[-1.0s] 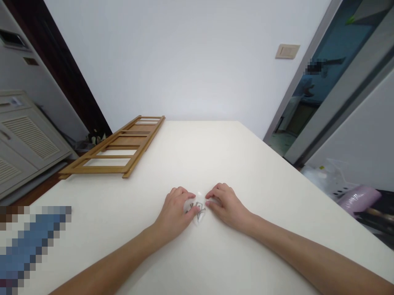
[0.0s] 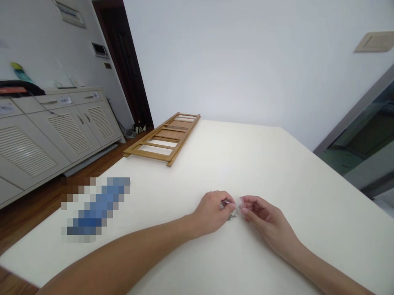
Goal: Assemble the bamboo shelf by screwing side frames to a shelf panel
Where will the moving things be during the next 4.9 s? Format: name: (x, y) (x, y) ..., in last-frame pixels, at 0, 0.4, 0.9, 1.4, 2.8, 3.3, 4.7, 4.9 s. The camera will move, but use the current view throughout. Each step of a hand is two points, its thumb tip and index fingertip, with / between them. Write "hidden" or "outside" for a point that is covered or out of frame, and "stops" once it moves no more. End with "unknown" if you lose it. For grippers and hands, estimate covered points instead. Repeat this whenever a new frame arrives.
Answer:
small clear plastic bag: (233, 210) (230, 212) (229, 211) (226, 214) (256, 215) (251, 215) (247, 205) (243, 202)
bunch of brass-colored screws: (231, 211) (228, 218) (226, 217) (225, 219) hidden hidden (243, 205) (238, 205)
left hand: (233, 204)/(235, 206) (214, 217)/(217, 206) (95, 253)/(88, 252) (218, 239)/(216, 226) (258, 217)/(254, 214) (254, 215)/(253, 218) (243, 203)/(245, 204) (239, 201)/(238, 201)
right hand: (242, 207)/(241, 203) (241, 211)/(241, 202) (232, 217)/(237, 202) (239, 212)/(236, 200) (259, 220)/(258, 218) (252, 223)/(254, 222) (263, 208)/(266, 200) (267, 199)/(255, 197)

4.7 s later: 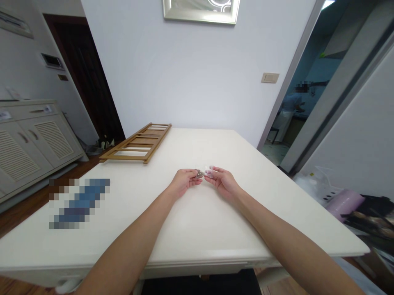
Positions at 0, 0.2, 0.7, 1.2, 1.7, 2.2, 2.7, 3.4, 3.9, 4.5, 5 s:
small clear plastic bag: (203, 174) (201, 174) (198, 176) (200, 174) (203, 175) (196, 167) (200, 177) (199, 180) (191, 195) stops
bunch of brass-colored screws: (199, 174) (197, 175) (196, 176) (202, 180) (208, 181) (208, 181) (213, 182) (213, 184) (216, 184) (213, 187) (210, 186)
left hand: (199, 172)/(201, 173) (197, 173)/(197, 173) (196, 171)/(196, 173) (197, 165)/(197, 168) (199, 168)/(199, 170) (193, 162)/(193, 163) (195, 171)/(195, 171) (197, 170)/(193, 173) (194, 181)/(192, 181) (212, 192)/(208, 191) (201, 183)/(204, 186)
right hand: (210, 172)/(212, 168) (215, 168)/(208, 169) (215, 169)/(201, 175) (213, 171)/(201, 175) (212, 171)/(205, 172) (211, 173)/(207, 173) (208, 170)/(208, 175) (204, 176)/(207, 181) (208, 178)/(208, 182) (208, 185)/(207, 186) (207, 180)/(204, 181)

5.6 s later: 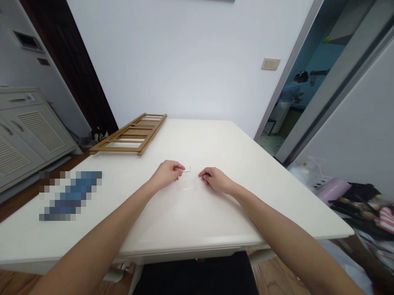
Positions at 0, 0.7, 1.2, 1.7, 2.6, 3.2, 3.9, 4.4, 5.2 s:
bunch of brass-colored screws: (206, 175) hidden hidden hidden hidden hidden (184, 179) (182, 182) (182, 183)
silver hex key: (187, 170) (211, 187) (215, 186) (220, 188) (215, 191) (212, 194) stops
left hand: (182, 173)/(185, 171) (204, 179)/(205, 184) (209, 177)/(213, 180) (212, 192)/(219, 189) (215, 188)/(213, 191) (180, 186)/(182, 179) (181, 187)/(181, 179) (181, 188)/(181, 181) (173, 187)/(173, 190)
right hand: (205, 178)/(200, 178) (216, 167)/(212, 166) (217, 165)/(214, 164) (218, 166)/(215, 165) (215, 169)/(212, 168) (196, 175)/(192, 176) (186, 186)/(178, 182) (190, 181)/(179, 181) (195, 176)/(180, 174)

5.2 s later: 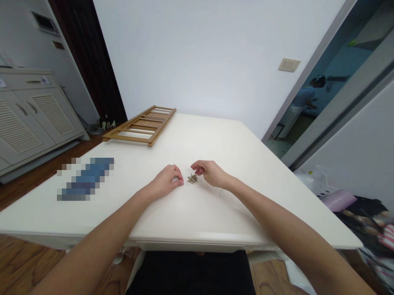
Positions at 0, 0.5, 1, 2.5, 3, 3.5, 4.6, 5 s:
small clear plastic bag: (193, 179) (194, 179) (195, 177) (198, 192) (194, 192) stops
bunch of brass-colored screws: (192, 179) (194, 179) (192, 178) (193, 193) stops
silver hex key: (220, 193) (220, 193) hidden (208, 195) stops
left hand: (183, 181)/(182, 184) (190, 175)/(193, 178) (186, 171)/(188, 173) (196, 208)/(202, 200) (178, 182)/(180, 177) (181, 185)/(182, 188) (160, 134)/(155, 135) (160, 135)/(156, 135)
right hand: (205, 173)/(191, 169) (197, 168)/(190, 165) (211, 173)/(205, 172) (216, 206)/(206, 196) (231, 197)/(225, 196) (227, 198)/(222, 200) (218, 164)/(215, 170) (218, 164)/(215, 170)

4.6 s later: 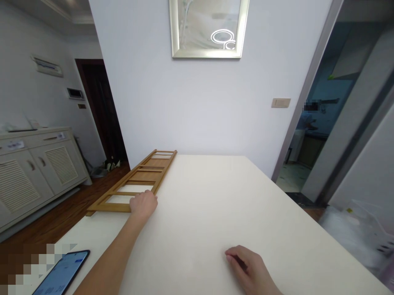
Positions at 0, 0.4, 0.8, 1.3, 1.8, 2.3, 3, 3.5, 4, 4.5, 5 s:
bamboo ladder-like side frame: (143, 175) (143, 176) (143, 177) (144, 181) (148, 185) (163, 188) (182, 196) (184, 199) (190, 200) (199, 200) (197, 201)
left hand: (154, 196)/(148, 197) (154, 197)/(149, 196) (153, 196)/(152, 196) (161, 202)/(160, 203) (167, 205)/(165, 206) (186, 210)/(183, 211) (207, 223)/(202, 221) (210, 223)/(205, 224) (220, 227)/(213, 228) (176, 218)/(169, 221) (172, 225)/(168, 226)
right hand: (229, 254)/(225, 261) (228, 254)/(225, 261) (226, 255)/(224, 261) (223, 255)/(222, 258) (222, 255)/(222, 259) (222, 256)/(222, 259) (223, 255)/(221, 258) (217, 256)/(216, 260) (216, 261)/(221, 271) (232, 257)/(236, 266) (234, 260)/(237, 269)

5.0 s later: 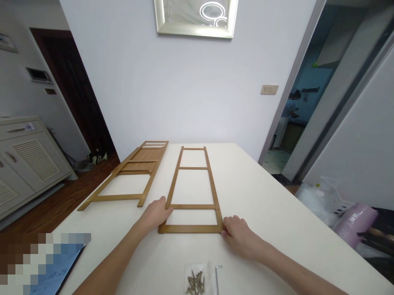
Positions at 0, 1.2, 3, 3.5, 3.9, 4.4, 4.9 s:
bamboo ladder-like side frame: (193, 184) (195, 184) (236, 176) (216, 180) (199, 180) (188, 182) (187, 181)
left hand: (169, 207)/(165, 208) (171, 215)/(166, 210) (270, 220)/(272, 212) (241, 226)/(244, 224) (219, 226)/(222, 219) (206, 226)/(210, 220) (188, 202)/(186, 192)
right hand: (226, 229)/(229, 235) (222, 210)/(227, 212) (218, 200)/(217, 193) (240, 184)/(237, 186) (227, 198)/(224, 196) (223, 205)/(219, 203) (217, 215)/(209, 208)

